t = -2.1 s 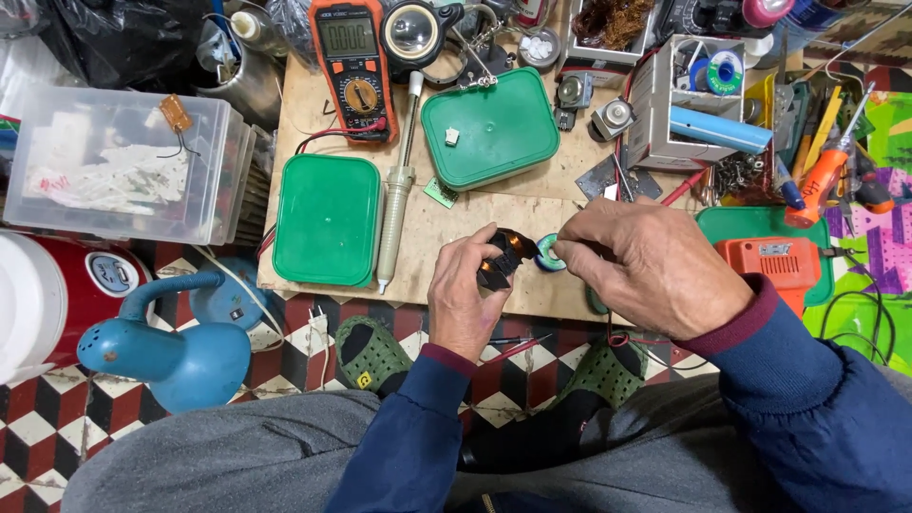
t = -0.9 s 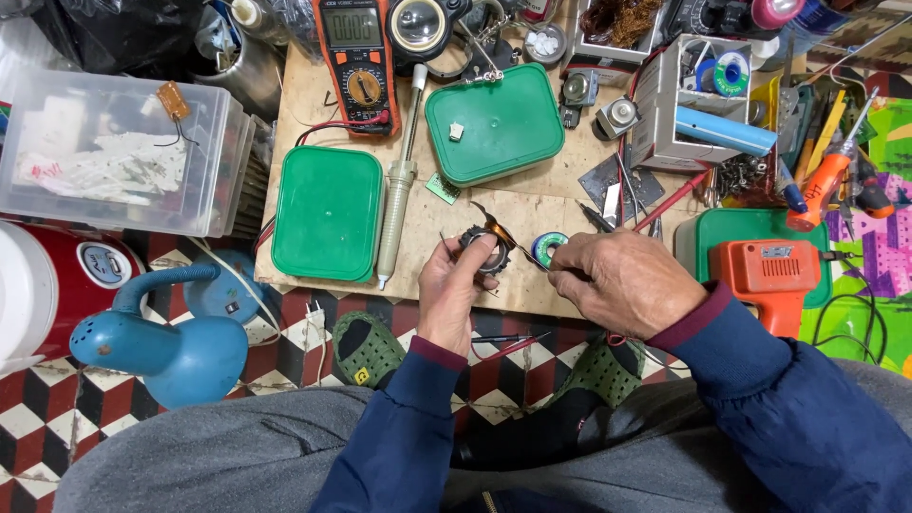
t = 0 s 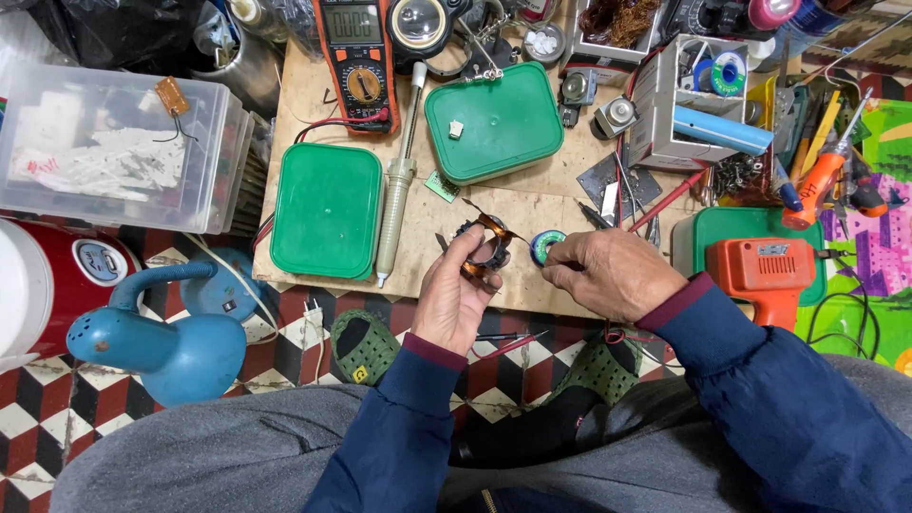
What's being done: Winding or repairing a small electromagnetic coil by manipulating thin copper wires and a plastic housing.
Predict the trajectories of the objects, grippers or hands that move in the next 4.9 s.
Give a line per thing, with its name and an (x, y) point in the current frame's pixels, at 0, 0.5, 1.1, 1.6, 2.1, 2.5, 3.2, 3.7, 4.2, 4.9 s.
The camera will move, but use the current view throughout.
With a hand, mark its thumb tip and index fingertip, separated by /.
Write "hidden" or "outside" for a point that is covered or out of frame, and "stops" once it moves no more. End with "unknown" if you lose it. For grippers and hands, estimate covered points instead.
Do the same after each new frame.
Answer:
black stator with copper coils: (483, 247) (526, 269) (541, 290) (519, 271) (483, 250) (482, 249) (517, 263) (542, 288) (525, 273) (498, 258)
left hand: (479, 227)/(476, 238) (530, 261)/(523, 253) (555, 303)/(543, 284) (534, 280)/(517, 265) (497, 247)/(481, 243) (486, 240)/(472, 241) (525, 251)/(514, 245) (557, 301)/(545, 274) (555, 293)/(534, 250) (529, 268)/(495, 230)
right hand: (557, 270)/(556, 287) (556, 234)/(547, 241) (567, 212)/(554, 220) (569, 219)/(561, 235) (555, 272)/(561, 295) (553, 283)/(561, 304) (558, 252)/(544, 260) (563, 219)/(553, 232) (569, 225)/(564, 245) (552, 249)/(554, 267)

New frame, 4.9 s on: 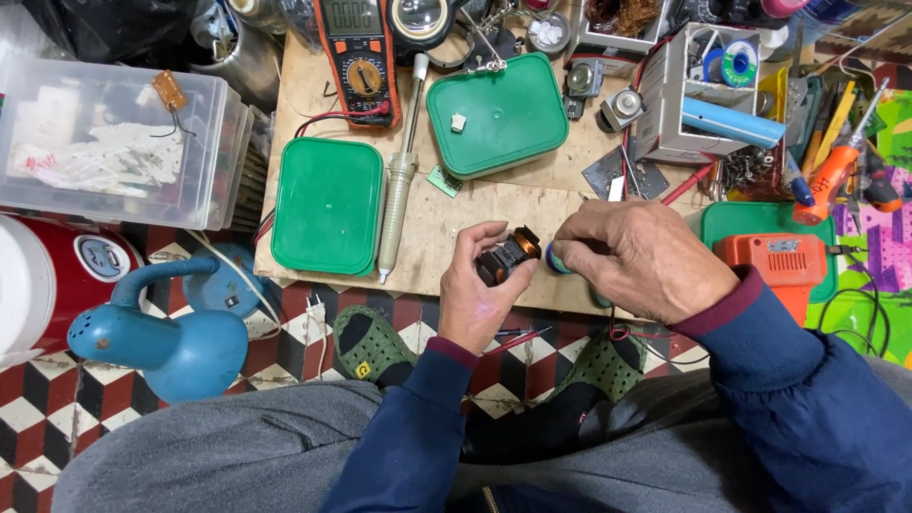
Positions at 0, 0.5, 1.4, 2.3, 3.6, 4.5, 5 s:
black stator with copper coils: (506, 256) (501, 257) (498, 251) (514, 258) (505, 253) (543, 286) (534, 275)
left hand: (537, 267)/(503, 227) (521, 261)/(494, 231) (525, 261)/(487, 231) (515, 238)/(506, 232) (485, 224)/(504, 234) (568, 298)/(555, 253) (563, 295)/(542, 242)
right hand: (561, 248)/(563, 267) (582, 269)/(575, 267) (594, 272)/(584, 269) (579, 264)/(583, 285) (568, 263)/(558, 280) (566, 207)/(555, 217) (576, 209)/(566, 223)

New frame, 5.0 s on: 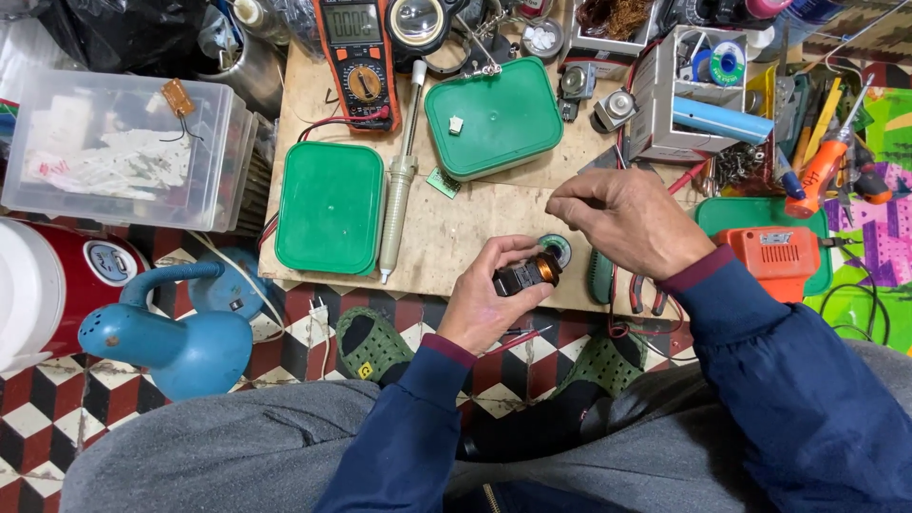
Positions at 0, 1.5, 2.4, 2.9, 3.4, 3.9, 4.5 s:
black stator with copper coils: (526, 274) (495, 255) (491, 250) (525, 282) (515, 271) (505, 260) (498, 254)
left hand: (555, 292)/(534, 241) (496, 237)/(489, 233) (477, 222)/(484, 228) (543, 286)/(535, 258) (544, 299)/(530, 253) (525, 279)/(508, 230) (509, 264)/(492, 254)
right hand: (564, 206)/(555, 220) (564, 269)/(560, 281) (552, 272)/(540, 279) (545, 211)/(533, 219) (557, 207)/(550, 220) (569, 212)/(566, 231) (580, 251)/(570, 276)

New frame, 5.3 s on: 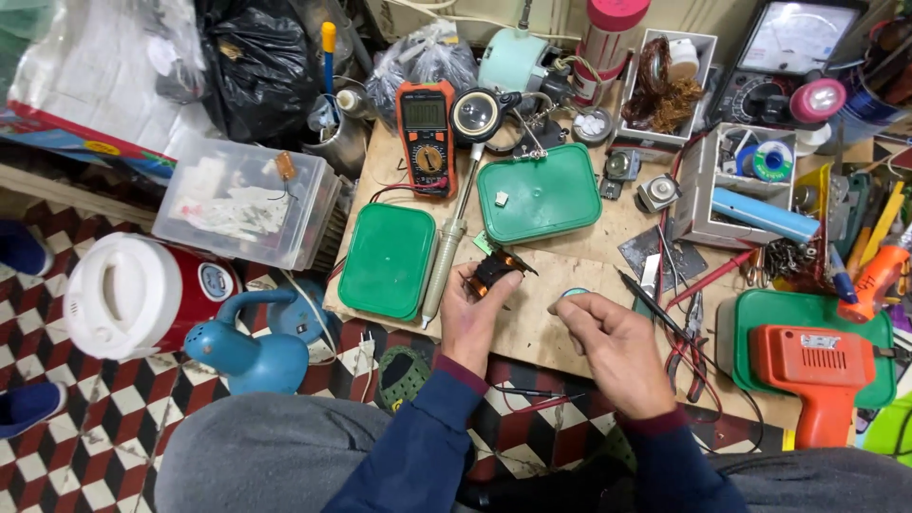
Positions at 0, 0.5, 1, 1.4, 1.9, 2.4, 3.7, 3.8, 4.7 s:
black stator with copper coils: (496, 272) (485, 276) (483, 280) (509, 328) (515, 339) (503, 315) (506, 314) (512, 322) (516, 326)
left hand: (512, 281)/(492, 268) (484, 262)/(472, 261) (467, 256)/(482, 267) (510, 309)/(510, 307) (530, 353)/(522, 323) (512, 305)/(501, 299) (498, 291)/(501, 294) (509, 298)/(511, 302) (532, 340)/(519, 315)
right hand: (566, 311)/(552, 315) (536, 298)/(526, 299) (536, 298)/(528, 296) (544, 281)/(538, 286) (546, 291)/(540, 298) (540, 318)/(534, 328) (542, 326)/(530, 331) (540, 324)/(530, 330) (556, 297)/(547, 301)

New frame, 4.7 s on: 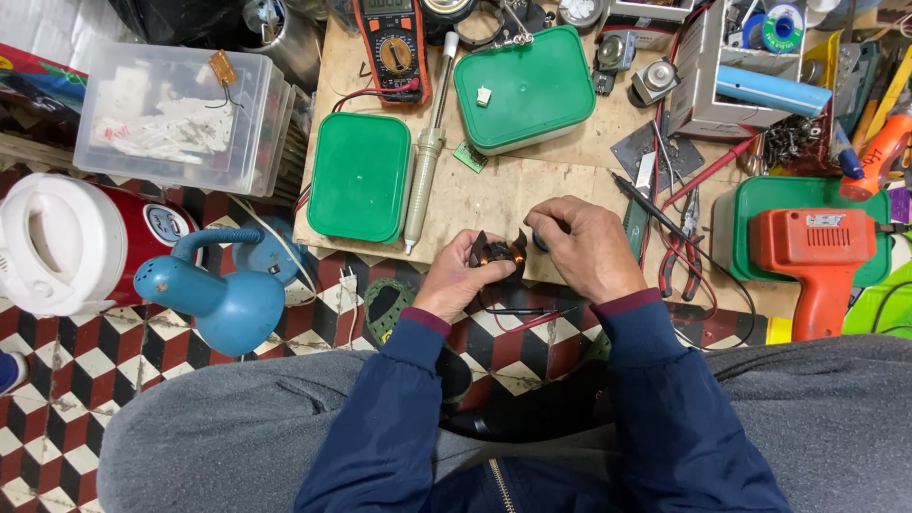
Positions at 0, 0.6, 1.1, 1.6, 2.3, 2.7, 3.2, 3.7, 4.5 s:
black stator with copper coils: (497, 254) (473, 230) (471, 228) (467, 228) (468, 225) (470, 227) (482, 240) (507, 261) (496, 259)
left hand: (515, 268)/(500, 242) (489, 232)/(471, 215) (479, 224)/(461, 214) (472, 223)/(455, 211) (473, 222)/(453, 208) (468, 220)/(455, 211) (484, 226)/(480, 217) (512, 258)/(508, 239) (505, 260)/(497, 242)
right hand: (538, 219)/(529, 223) (530, 243)/(522, 254) (527, 260)/(521, 270) (531, 250)/(523, 260) (532, 258)/(526, 267) (524, 265)/(517, 272) (526, 245)/(510, 255) (525, 192)/(518, 192) (532, 182)/(522, 182)

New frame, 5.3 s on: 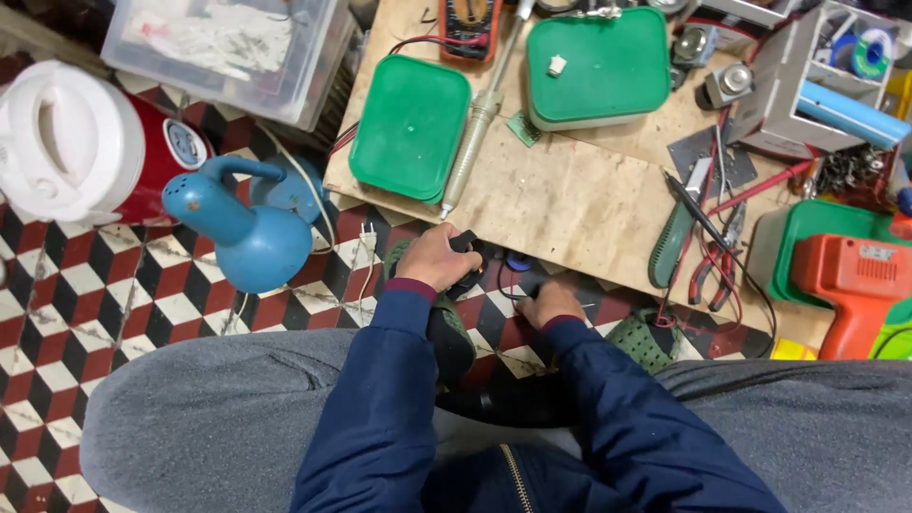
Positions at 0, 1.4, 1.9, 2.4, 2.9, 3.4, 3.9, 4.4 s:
black stator with copper coils: (465, 262) (470, 222) (450, 109) (412, 95) (504, 158) (543, 189) (559, 221) (583, 206)
small blue wire spool with green label: (519, 261) (634, 224) (669, 132) (630, 171) (623, 208) stops
left hand: (476, 263)/(463, 255) (470, 239)/(468, 212) (456, 128)/(440, 100) (409, 115)/(410, 81) (515, 149)/(521, 126) (552, 196)/(558, 173) (564, 240)/(568, 207) (589, 226)/(590, 192)
right hand: (528, 302)/(542, 300) (635, 249)/(664, 203) (656, 158)/(687, 107) (626, 198)/(643, 148) (604, 85)/(571, 80) (621, 154)/(626, 191) (632, 201)/(634, 219) (666, 226)/(649, 245)

